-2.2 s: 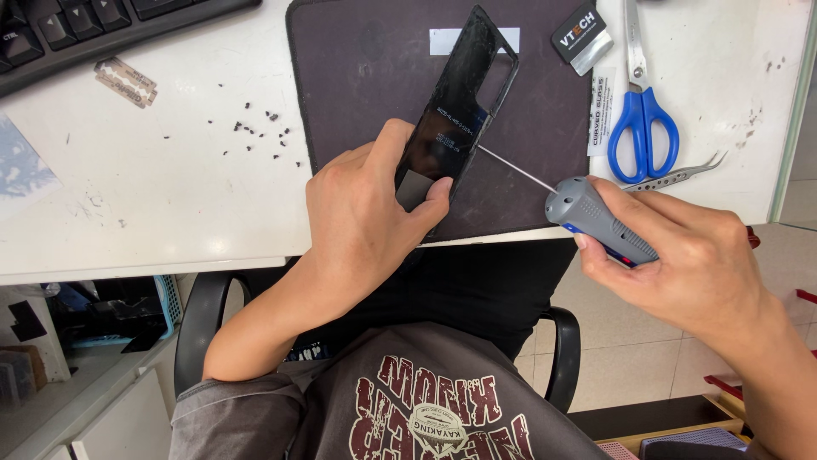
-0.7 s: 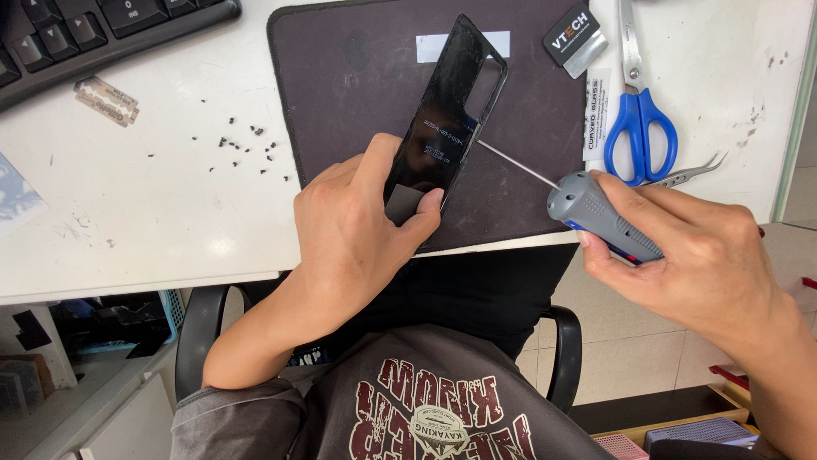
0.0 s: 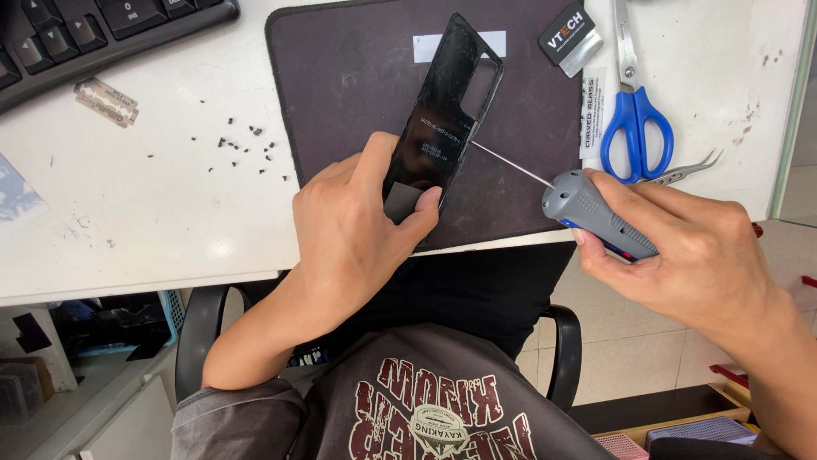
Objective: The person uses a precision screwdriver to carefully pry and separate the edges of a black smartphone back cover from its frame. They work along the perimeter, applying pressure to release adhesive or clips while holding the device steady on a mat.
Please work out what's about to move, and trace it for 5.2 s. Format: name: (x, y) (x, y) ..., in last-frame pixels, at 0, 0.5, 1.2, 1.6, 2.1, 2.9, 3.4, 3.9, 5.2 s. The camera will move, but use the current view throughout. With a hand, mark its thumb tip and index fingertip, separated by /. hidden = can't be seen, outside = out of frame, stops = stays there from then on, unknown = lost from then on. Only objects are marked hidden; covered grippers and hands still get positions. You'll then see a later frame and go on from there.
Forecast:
black smartphone back cover: (440, 124) (440, 125) (440, 125) (439, 133) (443, 149) stops
grey electric precision screwdriver: (587, 211) (589, 209) (590, 207) (597, 211) (601, 284) (541, 306) (570, 280) (568, 270) (566, 269)
left hand: (430, 190)/(398, 169) (429, 190)/(399, 167) (428, 189)/(397, 168) (429, 191)/(388, 169) (494, 236)/(478, 183) (268, 176)/(304, 181) (202, 161)/(202, 139) (333, 263)/(306, 183) (178, 135)/(170, 125)
right hand: (587, 234)/(595, 174) (588, 231)/(594, 171) (589, 228)/(593, 171) (595, 230)/(605, 171) (598, 305)/(609, 256) (544, 328)/(538, 278) (572, 298)/(559, 267) (569, 287)/(561, 254) (567, 285)/(559, 250)

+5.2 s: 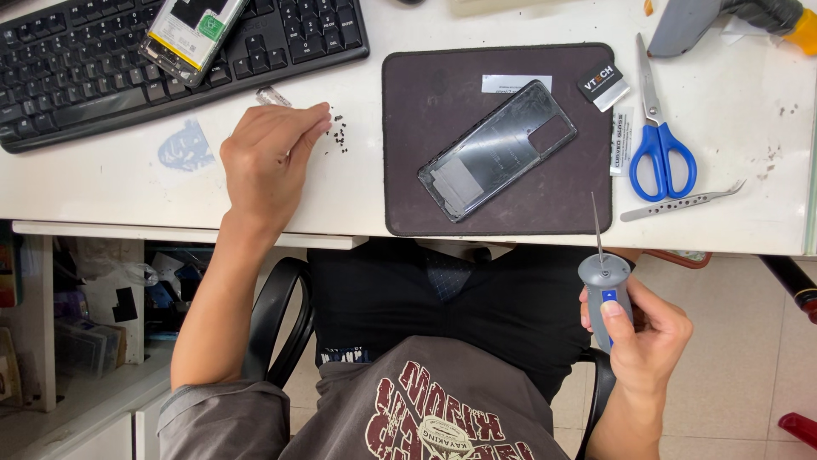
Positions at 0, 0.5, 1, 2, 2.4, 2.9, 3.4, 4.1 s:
grey electric precision screwdriver: (606, 286) (614, 289) (646, 270) (625, 264) (622, 266) stops
left hand: (326, 125)/(325, 116) (359, 131)/(346, 118) (507, 175)/(475, 124) (498, 187)/(487, 138) stops
right hand: (606, 297)/(601, 271) (609, 297)/(616, 272) (638, 283)/(662, 238) (627, 283)/(639, 236) (623, 285)/(633, 237) (623, 287)/(634, 238) (620, 292)/(630, 244) (617, 293)/(628, 242)

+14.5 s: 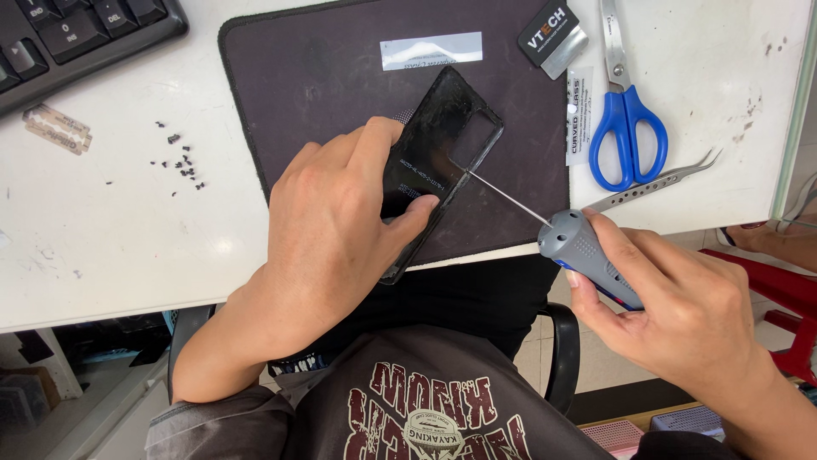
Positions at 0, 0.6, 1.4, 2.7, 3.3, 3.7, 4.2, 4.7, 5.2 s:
black smartphone back cover: (429, 167) (429, 167) (429, 168) (422, 181) (422, 181) (422, 181) (422, 181) (431, 186) (449, 181)
grey electric precision screwdriver: (581, 252) (587, 252) (586, 252) (572, 315) (548, 330) (575, 297) (595, 297) (602, 285) (604, 301)
left hand: (424, 197)/(395, 137) (424, 195)/(395, 139) (423, 196)/(395, 137) (518, 307)/(523, 280) (190, 262)/(224, 255) (161, 216)/(151, 185) (385, 259)/(313, 200) (398, 309)/(380, 219) (407, 296)/(433, 244)
right hand: (578, 273)/(596, 217) (582, 273)/(602, 219) (583, 278)/(601, 218) (581, 341)/(572, 286) (554, 351)/(541, 304) (580, 317)/(567, 275) (590, 312)/(611, 269) (593, 297)/(622, 253) (597, 315)/(620, 272)

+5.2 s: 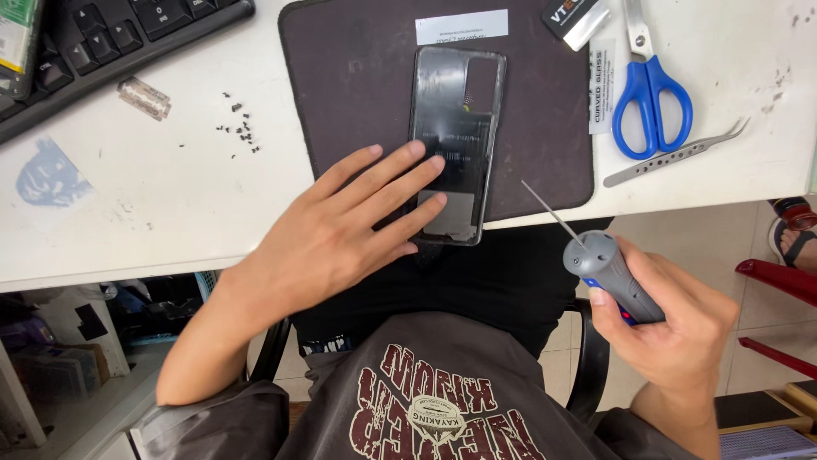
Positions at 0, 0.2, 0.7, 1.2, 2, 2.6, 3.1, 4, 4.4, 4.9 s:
black smartphone back cover: (454, 146) (446, 131) (439, 125) (438, 126) (427, 131) stops
grey electric precision screwdriver: (605, 268) (621, 279) (609, 281) (604, 283) (574, 292) (582, 298) (579, 300) (572, 303) (568, 301) (564, 300)
left hand: (412, 252)/(437, 198) (432, 241)/(445, 189) (434, 234)/(446, 181) (435, 234)/(446, 181) (432, 228)/(455, 180) stops
right hand: (598, 282)/(620, 238) (621, 296)/(638, 250) (610, 299)/(624, 251) (603, 305)/(614, 254) (574, 310)/(583, 261) (583, 320)/(597, 268) (580, 323)/(594, 268) (569, 324)/(579, 270) (564, 325)/(576, 271) (560, 322)/(572, 268)

